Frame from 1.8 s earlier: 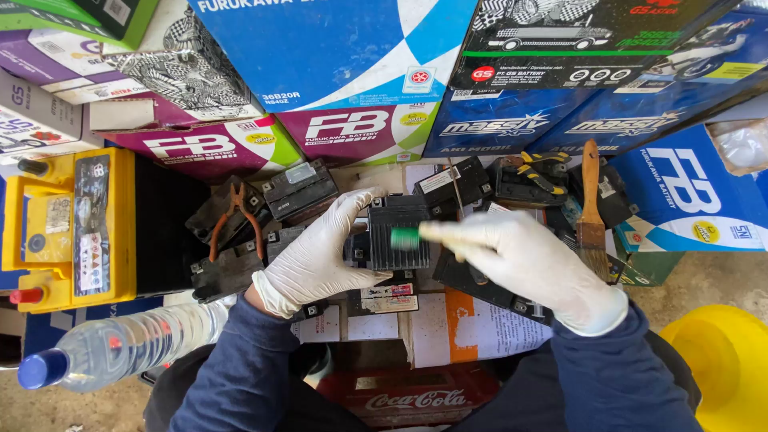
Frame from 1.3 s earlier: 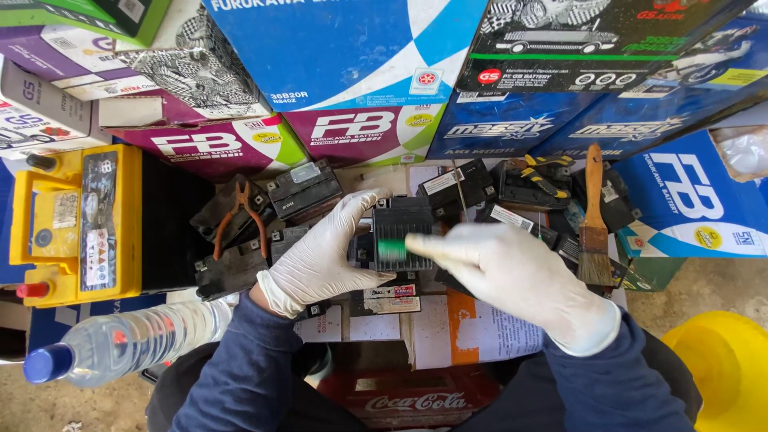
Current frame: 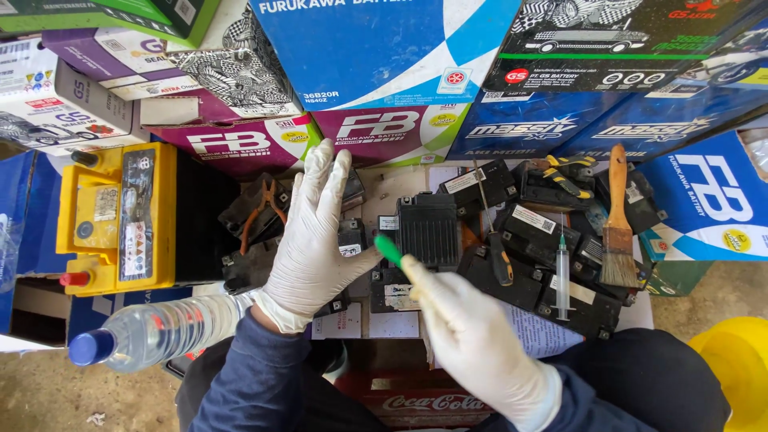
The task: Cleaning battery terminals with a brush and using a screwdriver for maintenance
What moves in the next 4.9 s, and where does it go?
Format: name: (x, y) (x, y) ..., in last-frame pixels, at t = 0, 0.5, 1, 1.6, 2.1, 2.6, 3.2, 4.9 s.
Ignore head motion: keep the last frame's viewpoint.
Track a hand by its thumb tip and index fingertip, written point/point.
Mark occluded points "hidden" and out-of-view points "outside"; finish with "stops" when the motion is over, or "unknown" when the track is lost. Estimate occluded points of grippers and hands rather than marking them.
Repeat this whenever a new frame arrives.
green toothbrush: (410, 271) (376, 275) (383, 268) (471, 217) (476, 212) (483, 210) (461, 238) (461, 227)
left hand: (383, 243)/(346, 156) (357, 234)/(301, 157) (354, 235)/(299, 163) (350, 220)/(372, 216) (298, 175)/(369, 150) (348, 201)/(349, 170) (330, 180)/(380, 157) (293, 218)/(362, 165)
right hand: (425, 305)/(413, 257) (387, 303)/(372, 262) (397, 298)/(379, 254) (484, 243)/(475, 209) (488, 234)/(473, 204) (486, 225)/(479, 192) (463, 246)/(441, 229) (463, 238)/(439, 211)

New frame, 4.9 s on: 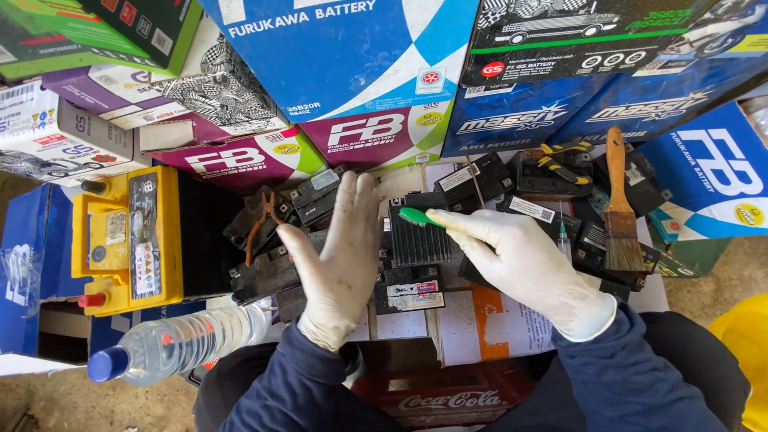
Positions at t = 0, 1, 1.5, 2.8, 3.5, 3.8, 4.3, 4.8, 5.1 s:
green toothbrush: (451, 228) (454, 266) (462, 228) (481, 258) (477, 254) (475, 258) (473, 232) (456, 243) (498, 214)
left hand: (283, 232)/(350, 174) (390, 217)/(375, 172) (397, 220)/(377, 169) (397, 220)/(376, 169) (396, 220)/(376, 169) (397, 220)/(375, 167) (372, 203)/(369, 181) (379, 216)/(383, 170) (383, 221)/(365, 168)
right hand: (455, 239)/(429, 213) (460, 269)/(425, 255) (472, 239)/(442, 218) (500, 266)/(459, 248) (494, 261)/(451, 244) (493, 265)/(450, 249) (483, 242)/(453, 216) (469, 247)/(438, 227) (507, 198)/(480, 175)

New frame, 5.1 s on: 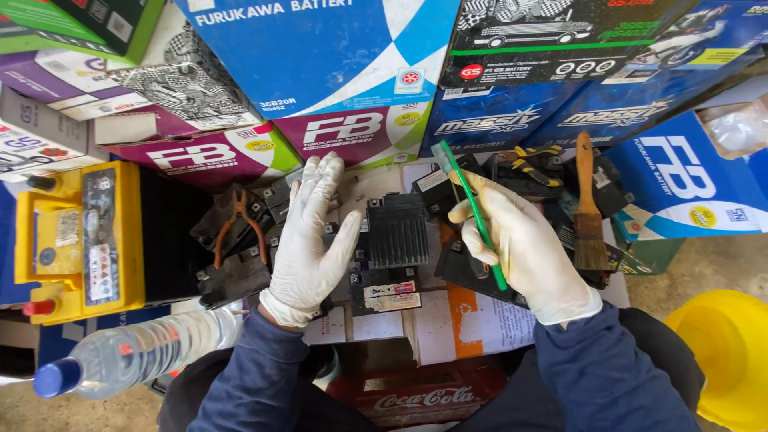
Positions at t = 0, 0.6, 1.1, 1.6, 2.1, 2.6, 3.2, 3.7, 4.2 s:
green toothbrush: (473, 211) (464, 193) (390, 227) (385, 234) (386, 227) (402, 207) (374, 246) (334, 304) (334, 290)
left hand: (358, 218)/(340, 163) (272, 211)/(328, 154) (212, 219)/(325, 158) (220, 220)/(326, 163) (233, 230)/(354, 180) (237, 232)/(354, 178) (223, 217)/(329, 166) (209, 221)/(300, 162) (198, 226)/(281, 163)
right hand: (482, 196)/(455, 173) (469, 208)/(458, 165) (414, 245)/(394, 214) (412, 249)/(386, 222) (415, 247)/(389, 216) (417, 237)/(403, 201) (395, 271)/(382, 236) (366, 317)/(340, 287) (354, 310)/(336, 274)

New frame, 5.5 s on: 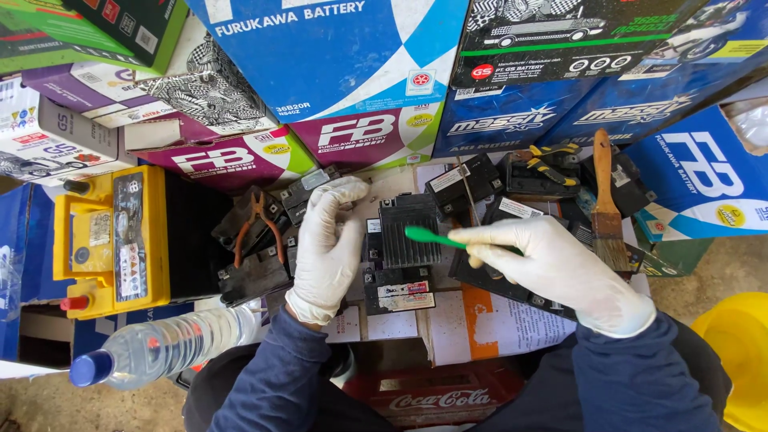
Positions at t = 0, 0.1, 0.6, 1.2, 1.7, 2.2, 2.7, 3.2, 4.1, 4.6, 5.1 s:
green toothbrush: (462, 245) (466, 242) (468, 242) (472, 243) (472, 250) (474, 245) (475, 270) (472, 227) (431, 225) (431, 233) (469, 230)
left hand: (352, 217)/(367, 194) (338, 225)/(365, 209) (344, 217)/(368, 216) (373, 207)/(368, 207) (356, 196)/(372, 185) (393, 223)/(388, 181) (395, 222)/(391, 183) (398, 224)/(389, 180) (376, 209)/(367, 172) (361, 196)/(347, 158) (370, 209)/(367, 180)
right hand: (477, 250)/(451, 234) (482, 248)/(455, 239) (482, 248)/(458, 233) (483, 249)/(459, 235) (485, 255)/(460, 240) (484, 252)/(458, 238) (489, 268)/(462, 265) (487, 236)/(464, 219) (443, 245)/(421, 222) (452, 246)/(433, 228) (485, 241)/(462, 220)

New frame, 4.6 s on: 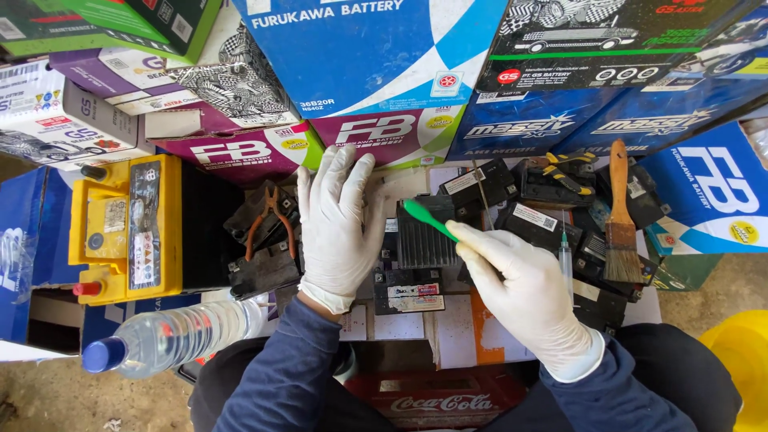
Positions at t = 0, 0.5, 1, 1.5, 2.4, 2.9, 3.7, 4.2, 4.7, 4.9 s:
green toothbrush: (451, 235) (487, 234) (482, 233) (492, 257) (484, 257) (472, 247) (467, 248) (461, 261) (456, 241) (459, 254)
left hand: (380, 195)/(370, 156) (391, 208)/(390, 179) (405, 215)/(400, 177) (407, 216)/(404, 179) (409, 216)/(404, 172) (410, 214)/(403, 170) stops
right hand: (472, 249)/(453, 230) (503, 245)/(480, 223) (501, 246)/(472, 223) (517, 258)/(475, 250) (501, 262)/(470, 247) (488, 252)/(458, 235) (487, 260)/(454, 243) (478, 258)/(444, 245) (475, 254)/(444, 237) (476, 261)/(446, 247)

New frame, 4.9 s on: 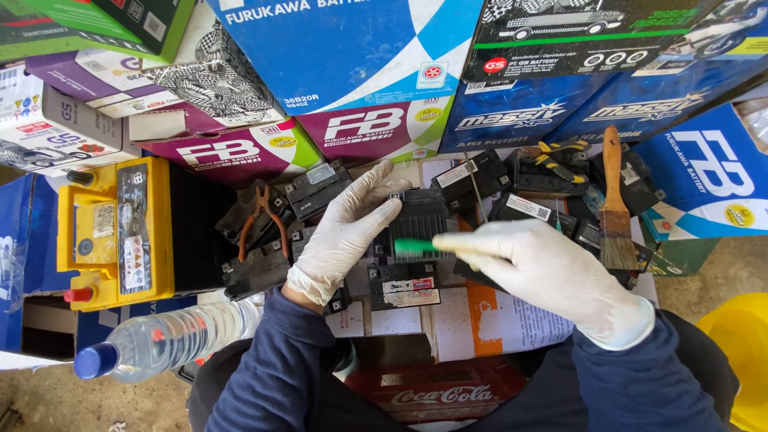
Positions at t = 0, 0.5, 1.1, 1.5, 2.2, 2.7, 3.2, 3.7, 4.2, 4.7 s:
green toothbrush: (450, 247) (446, 260) (442, 254) (458, 245) (459, 240) (454, 228) (452, 233) (476, 254) (478, 243) (480, 265)
left hand: (403, 205)/(391, 162) (401, 206)/(391, 162) (402, 207)/(390, 161) (400, 206)/(389, 161) (385, 202)/(389, 163) (389, 207)/(387, 163) stops
right hand: (467, 254)/(437, 240) (465, 258)/(431, 249) (464, 254)/(427, 239) (475, 250)/(444, 234) (479, 244)/(447, 225) (474, 237)/(447, 221) (468, 243)/(440, 229) (499, 259)/(461, 250) (494, 249)/(463, 241) (487, 264)/(462, 257)

